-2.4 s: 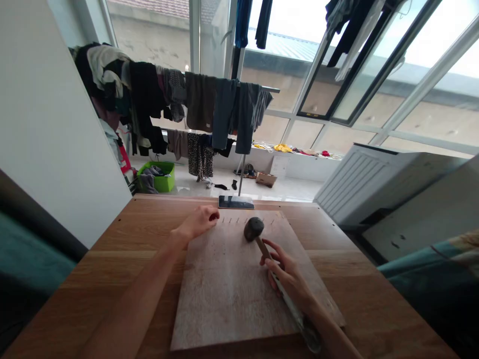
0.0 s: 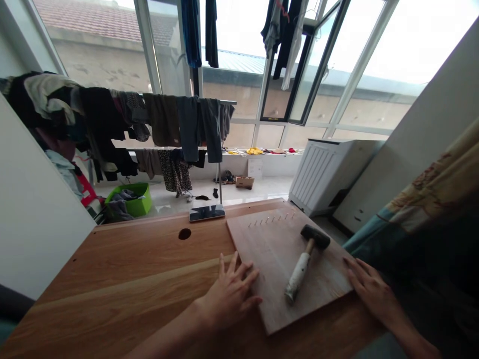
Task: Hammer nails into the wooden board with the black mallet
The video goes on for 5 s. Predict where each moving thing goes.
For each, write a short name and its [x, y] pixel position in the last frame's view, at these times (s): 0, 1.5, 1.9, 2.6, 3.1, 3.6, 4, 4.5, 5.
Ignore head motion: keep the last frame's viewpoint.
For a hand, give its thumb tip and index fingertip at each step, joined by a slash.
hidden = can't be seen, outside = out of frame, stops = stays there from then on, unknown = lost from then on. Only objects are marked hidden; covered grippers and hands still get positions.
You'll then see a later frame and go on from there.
pale wooden board: [288, 257] [199, 289] [201, 288] [201, 288] [201, 288] [201, 288] [176, 295] [102, 312] [207, 290]
left hand: [260, 300]/[261, 272] [168, 251]/[168, 239] [172, 244]/[174, 236] [185, 237]/[187, 238] [190, 238]/[192, 238] [131, 346]/[146, 310] outside/[103, 318] outside [149, 312]/[157, 283]
right hand: [349, 272]/[340, 260] [242, 254]/[224, 248] [227, 226]/[216, 224] [210, 232]/[205, 235] [200, 235]/[195, 239] [272, 265]/[268, 258] [253, 297]/[246, 282] [187, 344]/[177, 324] [270, 291]/[268, 283]

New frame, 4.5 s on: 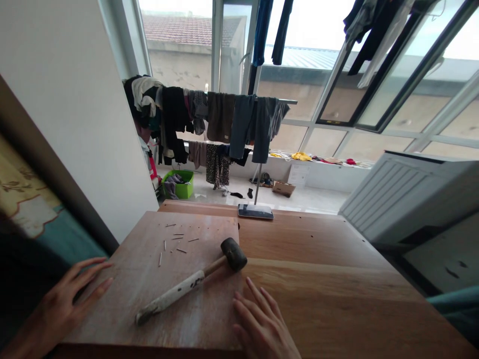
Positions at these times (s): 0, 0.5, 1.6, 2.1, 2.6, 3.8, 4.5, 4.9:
black mallet with white handle: [199, 276] [199, 276] [307, 299] [307, 299] [321, 302] [330, 285] [320, 269] [319, 269]
pale wooden board: [174, 267] [254, 284] stops
left hand: [102, 281]/[115, 262] [208, 283]/[214, 261] unknown
right hand: [239, 326]/[232, 304] [331, 314]/[325, 304] [302, 289]/[298, 292] [302, 290]/[297, 290] [312, 290]/[305, 288] [315, 270]/[309, 255] [311, 251]/[304, 243] [310, 253]/[306, 237]

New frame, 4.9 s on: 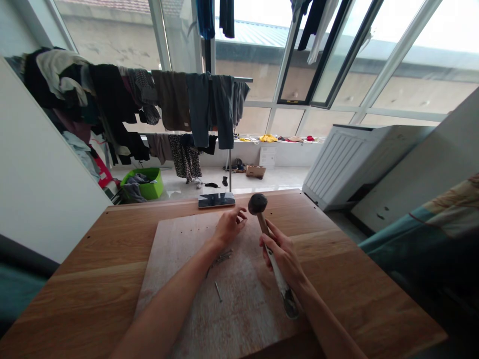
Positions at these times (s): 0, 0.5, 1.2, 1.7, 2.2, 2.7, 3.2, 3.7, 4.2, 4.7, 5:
black mallet with white handle: [270, 247] [268, 253] [270, 250] [268, 250] [267, 251] [259, 252] stops
steel nail: hidden hidden [230, 252] [240, 232] [235, 218] stops
left hand: [245, 221]/[248, 213] [243, 222]/[248, 213] [232, 250]/[234, 243] [236, 235]/[240, 235] [234, 220]/[240, 218] [234, 223]/[240, 215] [233, 224]/[240, 213] [228, 239]/[233, 230] [222, 239]/[224, 240] [220, 225]/[223, 227] [225, 225]/[229, 225]
right hand: [262, 234]/[261, 218] [260, 238]/[257, 221] [262, 236]/[261, 221] [260, 237]/[260, 221] [259, 238]/[258, 221] [250, 239]/[247, 222] [249, 241]/[247, 223] [252, 239]/[251, 223] stops

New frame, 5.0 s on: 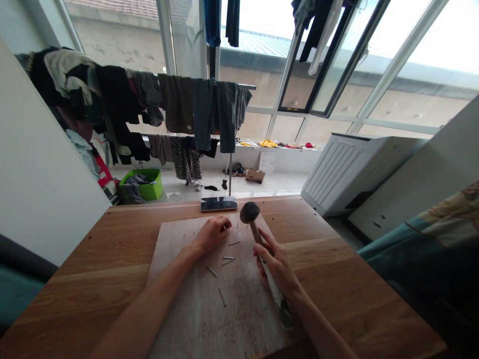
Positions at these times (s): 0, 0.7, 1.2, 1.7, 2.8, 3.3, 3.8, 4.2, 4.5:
black mallet with white handle: [264, 257] [251, 259] [254, 259] [255, 257] [251, 252] [250, 251] [248, 250] [247, 254] [249, 257]
steel nail: [234, 243] [234, 243] [234, 243] [219, 239] [217, 226] stops
left hand: [228, 229]/[231, 229] [226, 229]/[229, 229] [230, 232]/[227, 230] [215, 240]/[216, 243] [214, 228]/[219, 230] [215, 228]/[218, 230] [215, 230]/[218, 233] [217, 233]/[222, 228] [218, 231]/[219, 231]
right hand: [255, 243]/[254, 226] [242, 246]/[240, 228] [245, 243]/[244, 226] [247, 243]/[245, 227] [243, 239]/[240, 223] [242, 238]/[242, 220] [243, 238]/[242, 223] [241, 239]/[241, 225] [243, 242]/[241, 225]

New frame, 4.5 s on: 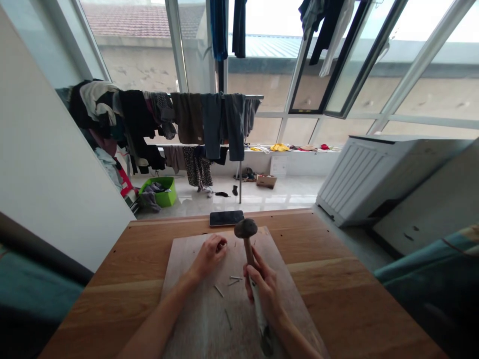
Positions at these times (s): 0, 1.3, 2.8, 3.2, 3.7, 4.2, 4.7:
black mallet with white handle: [254, 278] [249, 286] [257, 281] [252, 281] [241, 283] [238, 284] [250, 275]
steel nail: [235, 277] [235, 277] [217, 245] stops
left hand: [226, 247]/[227, 247] [225, 248]/[226, 245] [216, 247]/[219, 249] [218, 248]/[218, 248] [218, 247]/[219, 247] [217, 247]/[217, 247] [233, 281]/[237, 277]
right hand: [248, 264]/[248, 244] [243, 270]/[241, 249] [252, 265]/[250, 246] [245, 267]/[244, 244] [235, 272]/[233, 246] [230, 274]/[227, 249] [245, 263]/[247, 239]

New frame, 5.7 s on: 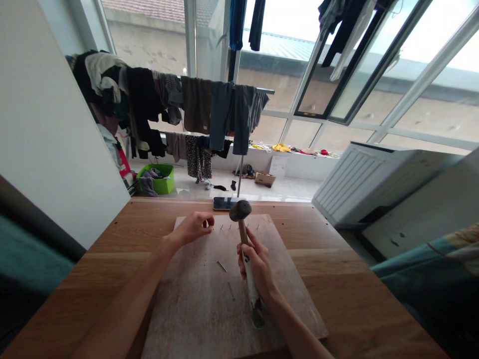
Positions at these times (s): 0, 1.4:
black mallet with white handle: [247, 257] [232, 263]
right hand: [243, 245]/[245, 223] [225, 252]/[222, 230]

